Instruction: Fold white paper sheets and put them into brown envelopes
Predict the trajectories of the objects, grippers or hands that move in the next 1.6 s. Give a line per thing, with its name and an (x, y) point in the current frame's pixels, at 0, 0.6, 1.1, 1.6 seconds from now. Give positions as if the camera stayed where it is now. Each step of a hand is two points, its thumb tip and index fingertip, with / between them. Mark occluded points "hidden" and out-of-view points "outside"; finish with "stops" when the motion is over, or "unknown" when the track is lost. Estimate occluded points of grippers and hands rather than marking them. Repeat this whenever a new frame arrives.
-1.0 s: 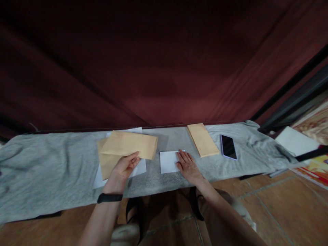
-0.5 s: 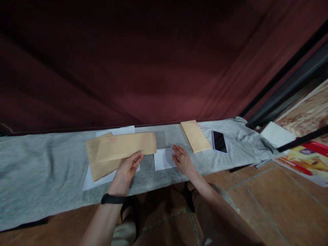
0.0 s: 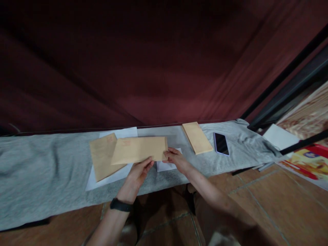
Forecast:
brown envelope: (140, 150) (151, 146) (161, 146) (162, 155)
left hand: (153, 159)/(149, 156) (160, 159)/(158, 156) (171, 167)/(169, 154) (164, 171)/(166, 146)

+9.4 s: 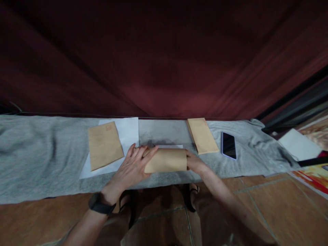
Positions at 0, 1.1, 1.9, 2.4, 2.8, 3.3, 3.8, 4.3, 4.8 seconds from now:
brown envelope: (160, 160) (130, 148) stops
folded white paper sheet: (171, 147) (171, 147) (171, 147) (171, 147) (171, 147) (171, 147) (172, 157) (180, 160) (181, 156)
left hand: (149, 169)/(157, 147) (127, 160)/(124, 138) (175, 177)/(175, 160) (176, 168)/(174, 156) (171, 166)/(165, 153) (171, 166)/(166, 155) (171, 167)/(166, 155) (165, 158)/(160, 150) (166, 152)/(165, 155)

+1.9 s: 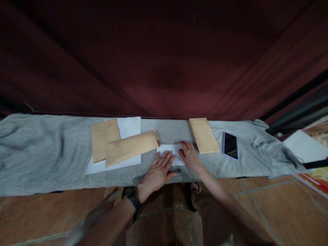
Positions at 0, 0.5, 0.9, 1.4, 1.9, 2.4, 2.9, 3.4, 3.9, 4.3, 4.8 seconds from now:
folded white paper sheet: (172, 154) (172, 154) (172, 154) (172, 154) (172, 154) (178, 157) (178, 154) (176, 146) (178, 151) (175, 163) (177, 157)
left hand: (176, 176)/(176, 159) (177, 167)/(175, 155) (172, 164)/(166, 151) (172, 165)/(167, 153) (172, 166)/(167, 154) (166, 157)/(162, 149) (167, 151)/(166, 153) (171, 153)/(168, 153) (150, 155)/(141, 133) (146, 155)/(140, 133) (148, 155)/(145, 132)
right hand: (180, 151)/(177, 143) (171, 156)/(168, 148) (177, 156)/(178, 145) (183, 154)/(184, 148) (181, 155)/(181, 156) (186, 158)/(189, 162) (188, 149)/(187, 152) (185, 144)/(183, 146) (187, 146)/(186, 148) (182, 154)/(181, 156) (185, 148)/(183, 149)

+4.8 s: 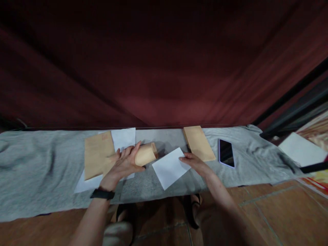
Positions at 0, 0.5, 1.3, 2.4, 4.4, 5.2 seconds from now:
brown envelope: (131, 159) (134, 159) (134, 159) (144, 160) (162, 141) (158, 145)
folded white paper sheet: (171, 168) (173, 148) (171, 153) (168, 157) (186, 149) (169, 161)
left hand: (142, 168)/(139, 143) (145, 168)/(142, 143) (145, 166)/(144, 143) (155, 169)/(154, 145) (161, 160)/(152, 141) (161, 160)/(160, 156)
right hand: (180, 158)/(178, 159) (182, 149)/(181, 148) (180, 153)/(180, 155) (168, 157)/(167, 163) (179, 148)/(178, 148) (176, 152)/(176, 152)

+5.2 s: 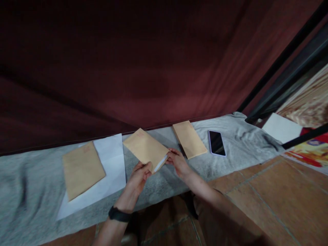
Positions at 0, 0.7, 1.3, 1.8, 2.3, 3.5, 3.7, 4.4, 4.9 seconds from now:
brown envelope: (147, 149) (146, 149) (150, 151) (148, 154) stops
folded white paper sheet: (161, 163) (159, 165) (161, 167) (156, 171) (156, 171) hidden hidden hidden hidden
left hand: (153, 164)/(151, 159) (154, 167)/(153, 161) (156, 172)/(150, 165) (151, 177)/(140, 161) (147, 176)/(144, 163) (141, 159)/(142, 154) (148, 144)/(146, 137) (155, 149)/(156, 141) (162, 165)/(162, 154)
right hand: (167, 153)/(166, 152) (165, 157)/(166, 156) (165, 160)/(165, 156) (164, 169)/(161, 157) (164, 169)/(161, 157) (160, 167)/(154, 159) (159, 167)/(155, 158) (163, 161)/(158, 159) (167, 157)/(162, 154)

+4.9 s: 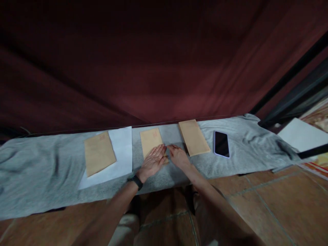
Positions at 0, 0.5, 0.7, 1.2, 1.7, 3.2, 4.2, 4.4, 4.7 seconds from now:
left hand: (165, 158)/(166, 148) (167, 174)/(169, 162) (159, 162)/(164, 158) (156, 159)/(156, 149) (160, 169)/(160, 158) (155, 164)/(157, 158) (153, 165)/(157, 159) stops
right hand: (170, 151)/(166, 149) (164, 154)/(159, 150) (164, 155)/(158, 149) (160, 160)/(158, 150) (164, 169)/(158, 156) (165, 162)/(160, 159) (165, 161)/(159, 158) (160, 165)/(155, 159) (155, 174)/(153, 160)

